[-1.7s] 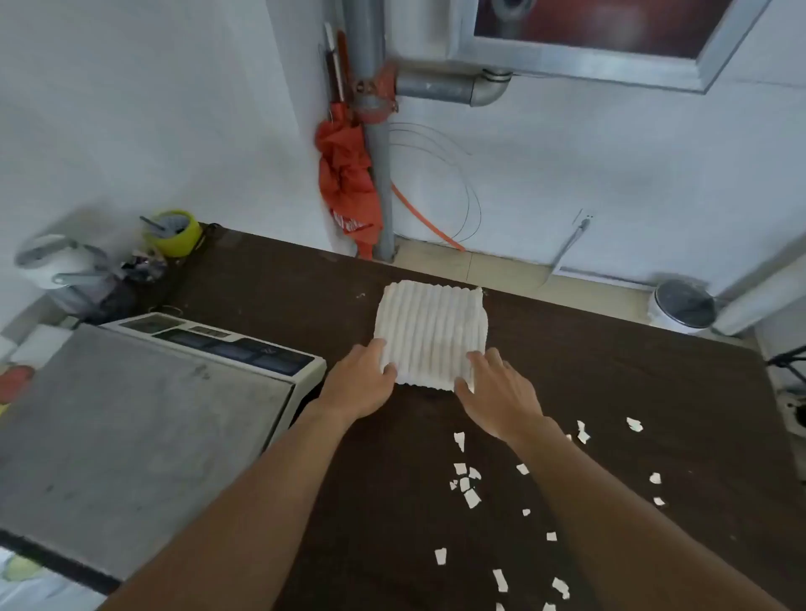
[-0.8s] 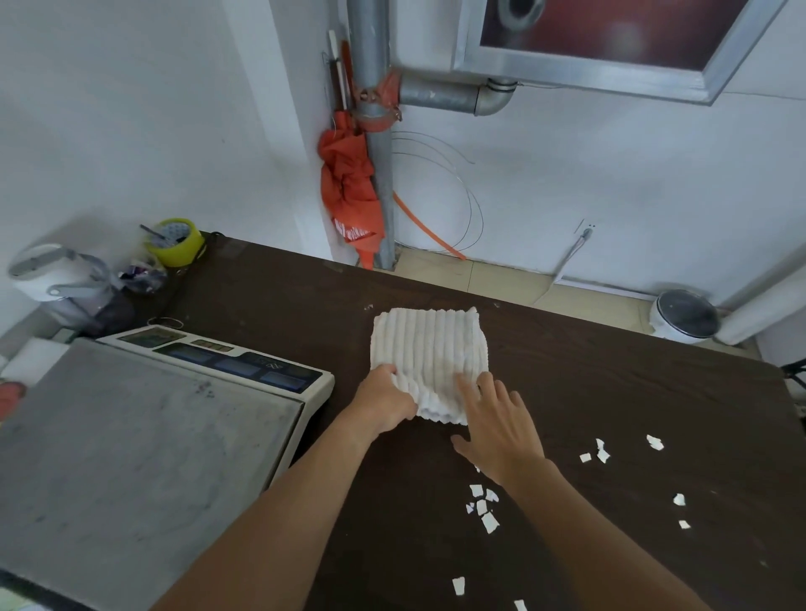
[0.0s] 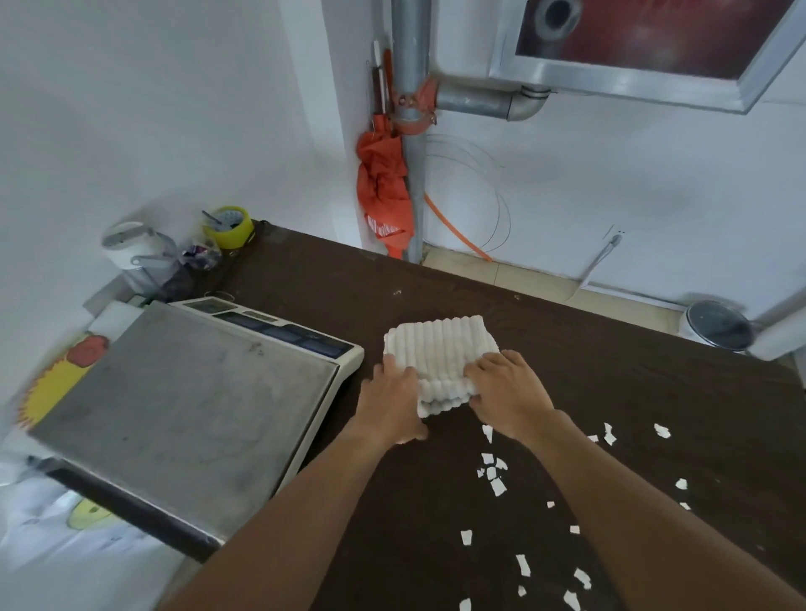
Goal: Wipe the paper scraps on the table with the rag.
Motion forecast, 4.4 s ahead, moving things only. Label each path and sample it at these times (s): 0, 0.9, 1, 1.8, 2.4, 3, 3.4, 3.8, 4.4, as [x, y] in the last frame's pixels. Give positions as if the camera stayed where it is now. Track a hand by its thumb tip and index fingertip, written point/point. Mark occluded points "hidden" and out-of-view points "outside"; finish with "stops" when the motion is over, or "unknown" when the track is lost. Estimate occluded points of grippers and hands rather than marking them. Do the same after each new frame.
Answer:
white ribbed rag: [441, 362] [434, 364] [438, 364] [431, 396] [383, 400] [367, 445] [458, 501] [432, 502] [489, 542]
white paper scraps: [548, 504] [548, 504] [548, 504] [548, 504] [548, 504] [548, 504] [571, 530] [580, 557] [589, 558]
left hand: [420, 430]/[410, 379] [408, 356]/[403, 340] [419, 357]/[420, 334] [448, 393]/[414, 384] [384, 399]/[357, 368] [366, 473]/[350, 430] [468, 512]/[439, 473] [445, 509]/[410, 469] [502, 558]/[468, 507]
right hand: [470, 396]/[467, 379] [444, 343]/[461, 327] [443, 342]/[459, 320] [448, 372]/[449, 348] [473, 408]/[493, 366] [497, 458]/[506, 416] [510, 496]/[512, 452] [576, 530]/[576, 477] [560, 525]/[566, 475]

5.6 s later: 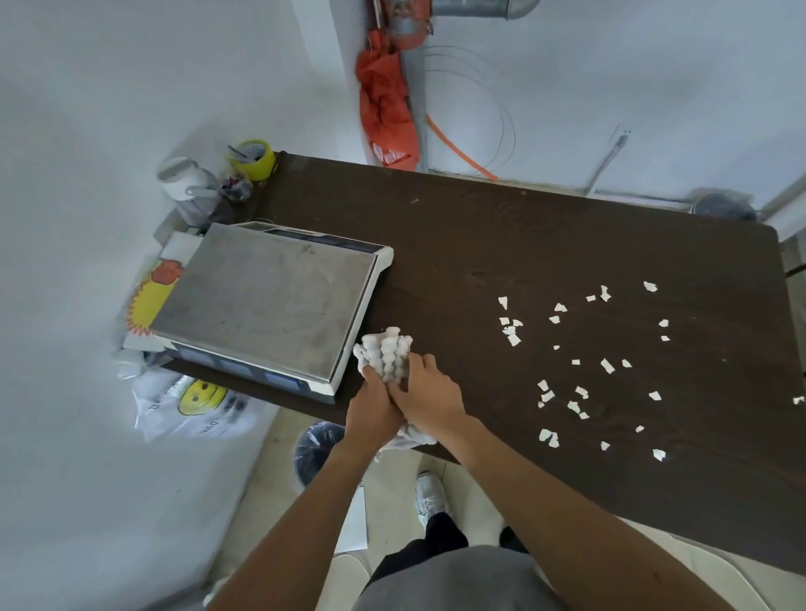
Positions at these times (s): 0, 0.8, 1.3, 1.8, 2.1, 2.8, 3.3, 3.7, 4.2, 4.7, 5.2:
white ribbed rag: [392, 378] [548, 375] [473, 314] [501, 288] [566, 329] [558, 283] [597, 291] [517, 229] [503, 232] [616, 274] [620, 338]
white paper scraps: [576, 368] [629, 351] [596, 363] [579, 360] [586, 383] [584, 374] [599, 376] [594, 371] [594, 371] [594, 373] [585, 386]
left hand: [401, 389]/[375, 370] [561, 396]/[538, 374] [487, 310]/[457, 302] [506, 287]/[491, 257] [566, 330]/[557, 301] [555, 284]/[556, 250] [601, 295]/[596, 279] [525, 228]/[505, 206] [510, 232]/[493, 208] [606, 278]/[613, 251] [586, 348]/[622, 316]
right hand: [389, 379]/[409, 360] [555, 383]/[570, 367] [603, 367]/[599, 356] [620, 377]/[618, 370] [606, 384]/[607, 377] [632, 394]/[632, 389] [638, 385]/[636, 383] [633, 399]/[632, 394] [616, 404]/[615, 398] [611, 394]/[604, 395] [607, 368]/[627, 329]

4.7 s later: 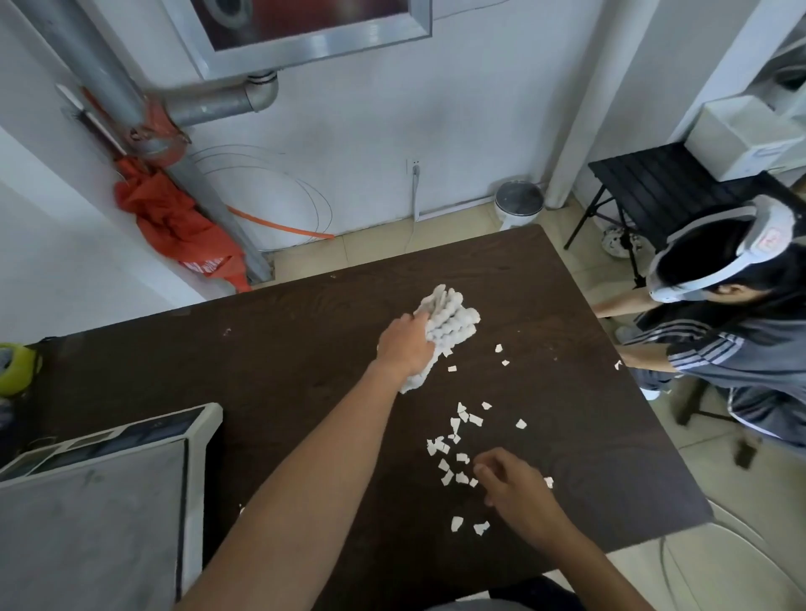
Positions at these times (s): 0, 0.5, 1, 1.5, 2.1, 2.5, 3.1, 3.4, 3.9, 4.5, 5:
white ribbed rag: [437, 330] [460, 403] [428, 406] [432, 352] [475, 294] [464, 333] [418, 359] [397, 412] [455, 400] [476, 408] [474, 405]
white paper scraps: [461, 438] [457, 460] [452, 462] [454, 455] [454, 455] [454, 455] [454, 455] [451, 457] [465, 471] stops
left hand: [430, 339]/[426, 309] [440, 424]/[455, 375] [418, 415]/[418, 387] [422, 377]/[369, 339] [392, 474]/[346, 401] stops
right hand: [476, 467]/[472, 470] [461, 445]/[459, 396] [439, 428]/[421, 374] [460, 367]/[447, 328] [495, 308]/[491, 277] [490, 361]/[487, 325] [445, 379]/[441, 345] [439, 427]/[416, 395] [494, 412]/[479, 382] [494, 435]/[501, 422] [494, 434]/[501, 417]

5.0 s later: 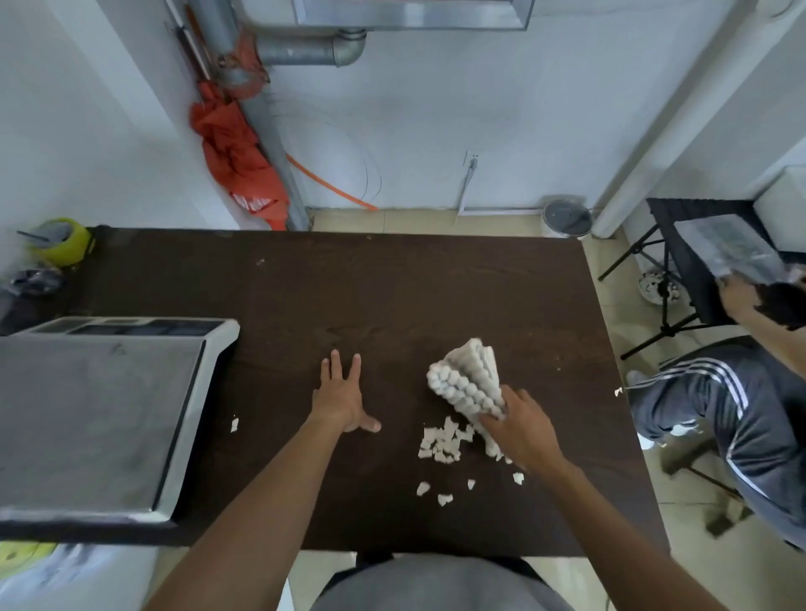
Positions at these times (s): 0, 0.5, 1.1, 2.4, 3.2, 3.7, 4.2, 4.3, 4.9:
white ribbed rag: [470, 384] [406, 328] [341, 276] [546, 260] [546, 280] [424, 325] [449, 357] [457, 333] [502, 322]
right hand: [481, 415]/[492, 402] [440, 344]/[429, 314] [362, 265]/[347, 251] [565, 285]/[572, 272] [539, 300]/[561, 292] [455, 340]/[443, 318] [490, 368]/[469, 347] [493, 347]/[478, 323] [523, 352]/[525, 320]

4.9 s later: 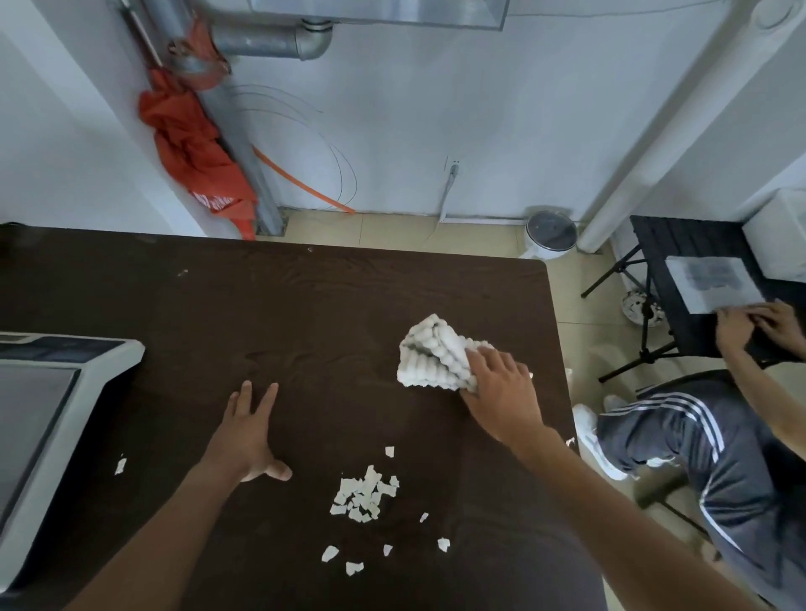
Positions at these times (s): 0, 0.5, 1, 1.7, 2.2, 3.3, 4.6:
white ribbed rag: [442, 358] [451, 332] [467, 348] [502, 310] [517, 282] [538, 487] [456, 549]
left hand: [291, 472]/[268, 376] [293, 474]/[272, 375] [376, 392]/[344, 339] [477, 319]/[490, 291] [500, 277]/[512, 263] [511, 478]/[534, 468] [431, 508]/[459, 517]
right hand: [462, 394]/[469, 356] [473, 365]/[481, 335] [489, 384]/[495, 345] [519, 326]/[502, 291] [534, 302]/[521, 266] [541, 530]/[547, 479] [457, 572]/[477, 545]

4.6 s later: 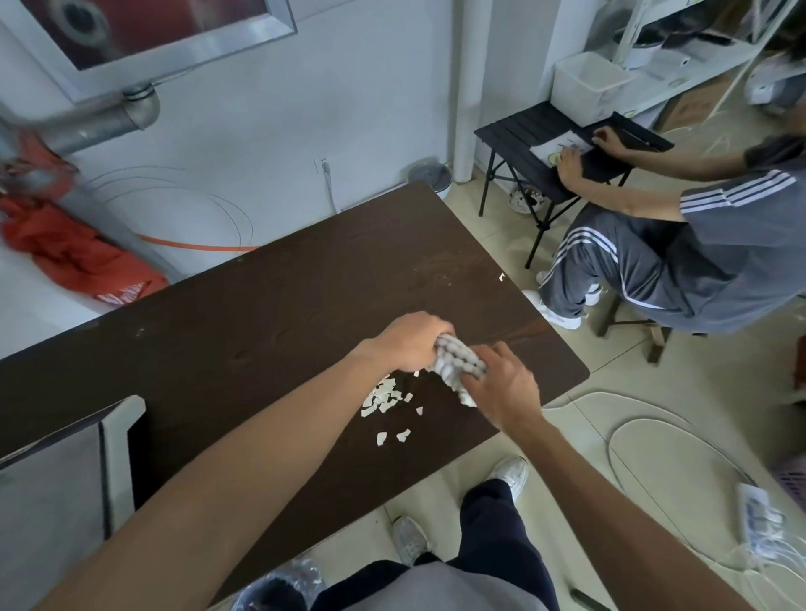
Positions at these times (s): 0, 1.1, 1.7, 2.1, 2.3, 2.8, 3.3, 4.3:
white ribbed rag: [456, 364] [483, 395] [425, 325] [396, 326] [387, 341] [365, 341] [356, 386] [297, 413]
white paper scraps: [384, 398] [384, 398] [384, 398] [384, 398] [380, 395] [381, 391] [389, 403] [411, 401]
left hand: [426, 352]/[448, 347] [462, 363]/[483, 361] [398, 307]/[406, 292] [366, 330]/[373, 307] [355, 343]/[366, 323] [333, 336]/[339, 318] [342, 408]/[335, 394] [260, 446]/[261, 423]
right hand: [463, 372]/[467, 354] [483, 398]/[490, 400] [432, 326]/[434, 321] [411, 328]/[399, 308] [403, 343]/[393, 325] [378, 334]/[374, 330] [373, 369]/[350, 373] [311, 401]/[288, 393]

